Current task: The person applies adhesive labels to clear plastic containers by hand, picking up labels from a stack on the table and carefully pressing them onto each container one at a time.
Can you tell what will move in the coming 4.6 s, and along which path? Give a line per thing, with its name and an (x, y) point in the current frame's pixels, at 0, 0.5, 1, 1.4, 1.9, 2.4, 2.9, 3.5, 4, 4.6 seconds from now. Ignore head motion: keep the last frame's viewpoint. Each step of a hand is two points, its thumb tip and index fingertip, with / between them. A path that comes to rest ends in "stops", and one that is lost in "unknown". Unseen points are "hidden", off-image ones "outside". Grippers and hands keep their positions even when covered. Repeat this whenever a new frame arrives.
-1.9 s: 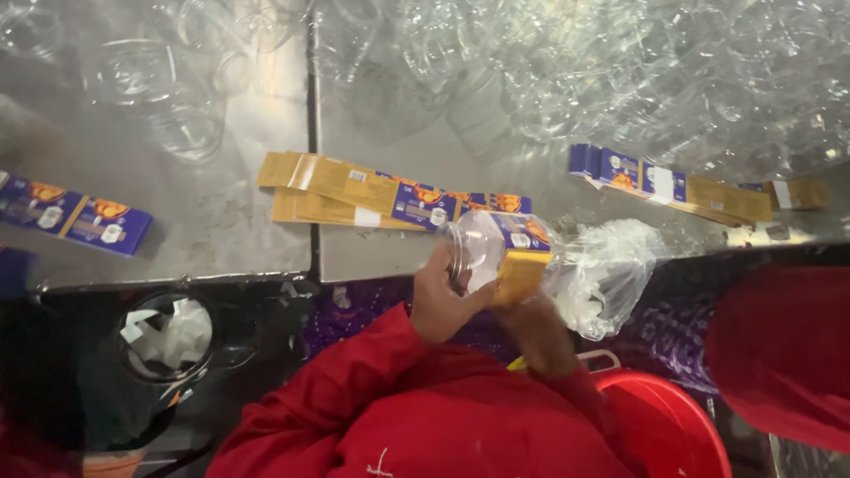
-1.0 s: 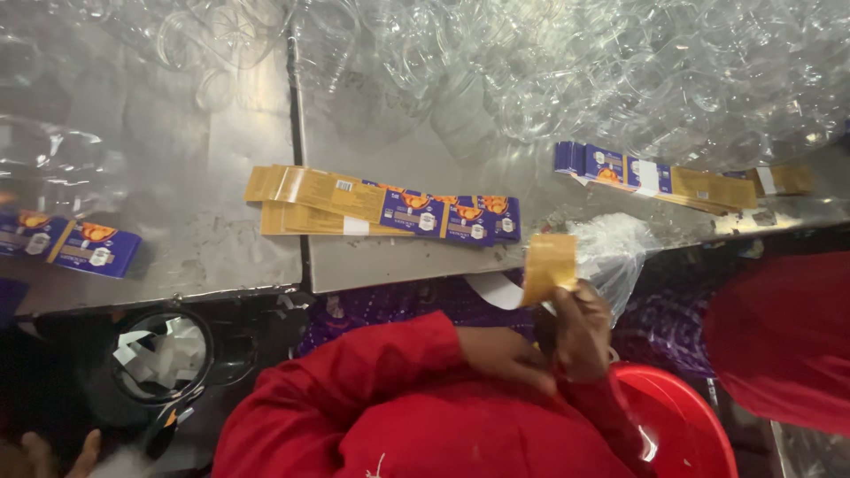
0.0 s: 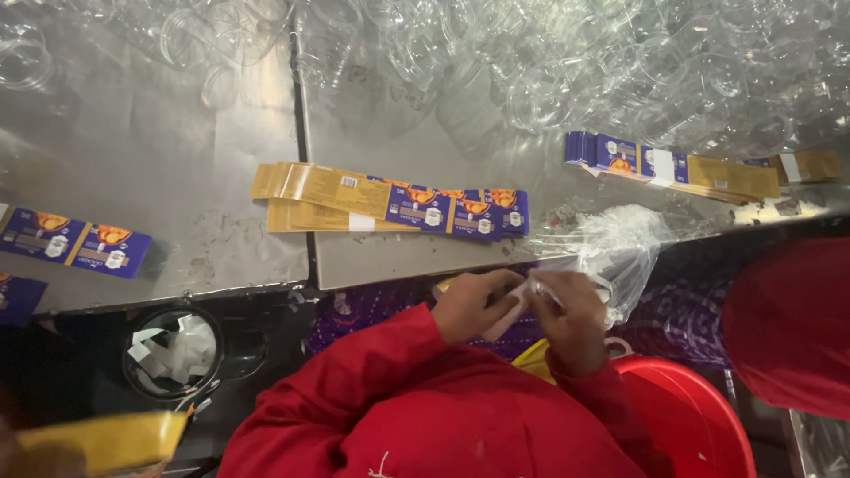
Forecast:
purple and gold label: (511, 305) (518, 287) (447, 283) (508, 324) (508, 304) (580, 316) (634, 306) (632, 292) (544, 339) (482, 336)
clear plastic jar: hidden hidden hidden hidden hidden hidden (545, 143) (506, 189) (464, 312) (476, 315)
left hand: (514, 301)/(518, 282) (504, 281)/(503, 273) (413, 226)/(423, 215) (524, 311)/(523, 293) (512, 288)/(522, 262) (560, 310)/(583, 292) (563, 156)/(563, 129) (487, 163)/(486, 142) (459, 302)/(459, 283) (444, 320)/(447, 280)
right hand: (535, 294)/(541, 276) (573, 280)/(563, 282) (578, 292)/(571, 288) (551, 286)/(549, 279) (603, 272)/(600, 272) (612, 285)/(602, 277) (625, 309)/(618, 305) (645, 303)/(650, 300) (565, 327)/(559, 333) (501, 305)/(500, 294)

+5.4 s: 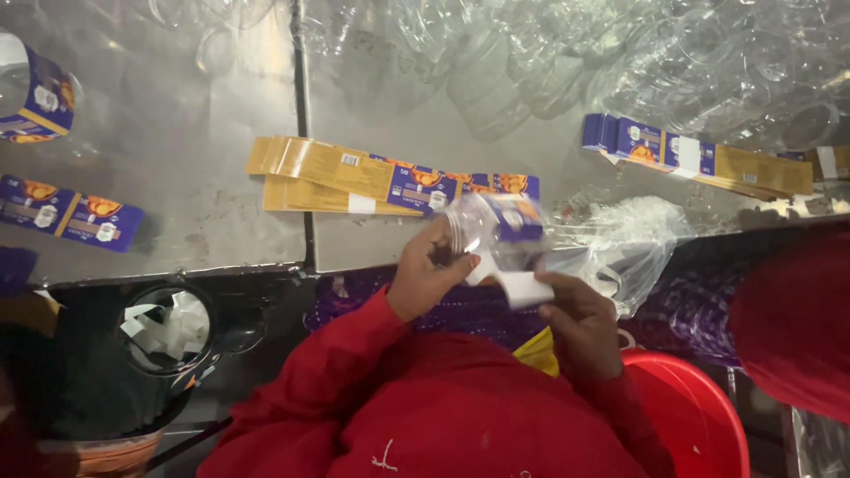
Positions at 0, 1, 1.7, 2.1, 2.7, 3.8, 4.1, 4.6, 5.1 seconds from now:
clear plastic jar: (497, 235) (620, 322) hidden hidden hidden hidden hidden hidden hidden
purple and gold label: hidden (397, 181) (422, 174) (479, 274) (509, 295) (501, 321) (512, 301) (508, 291) (567, 326)
left hand: (474, 259)/(473, 232) (489, 237)/(487, 215) (455, 174)/(451, 179) (531, 314)/(534, 296) (517, 288)/(525, 267) (513, 303)/(525, 281) (504, 292)/(518, 273) (494, 286)/(510, 269) (540, 247)/(569, 230)
right hand: (542, 304)/(537, 281) (604, 338)/(627, 292) (560, 317)/(568, 287) (555, 290)/(552, 274) (595, 268)/(586, 268) (537, 296)/(536, 284) (562, 268)/(559, 280) (621, 268)/(622, 255) (563, 286)/(541, 287)

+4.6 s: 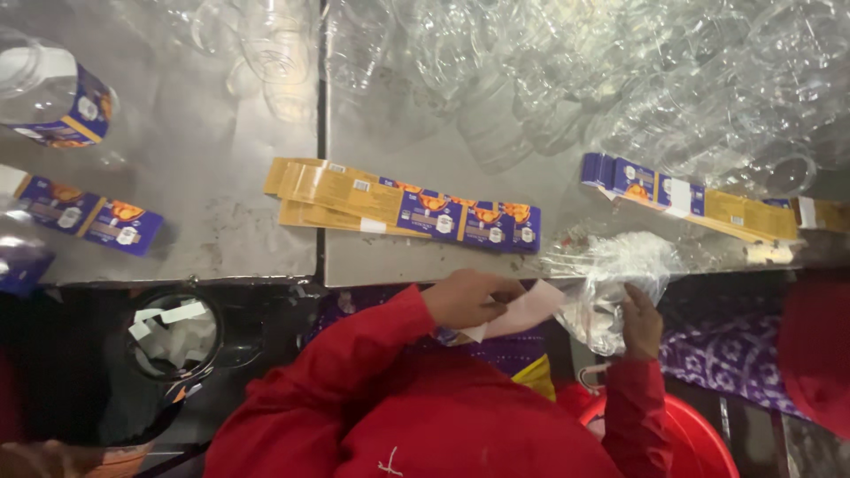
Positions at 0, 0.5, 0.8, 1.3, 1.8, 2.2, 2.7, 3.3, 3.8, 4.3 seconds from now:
purple and gold label: (515, 315) (573, 351) (642, 311) (617, 289) (666, 294) (628, 300) (580, 316) (569, 315) (499, 352) (497, 333)
clear plastic jar: hidden hidden hidden (411, 72) (413, 244) (413, 277) (456, 319) (455, 323) (467, 316) (475, 308)
left hand: (502, 309)/(518, 293) (548, 272)/(576, 257) (418, 64)/(393, 3) (420, 109)/(396, 43) (417, 276)/(386, 196) (430, 293)/(404, 222) (471, 347)/(461, 284) (464, 321)/(464, 285) (449, 341)/(440, 331) (457, 316)/(447, 278)
right hand: (627, 297)/(627, 283) (570, 312)/(547, 312) (653, 315)/(649, 313) (610, 294)/(600, 296) (675, 296)/(669, 316) (631, 300)/(628, 292) (590, 302)/(582, 292) (587, 311)/(579, 306) (519, 347)/(521, 349) (505, 316)/(504, 285)

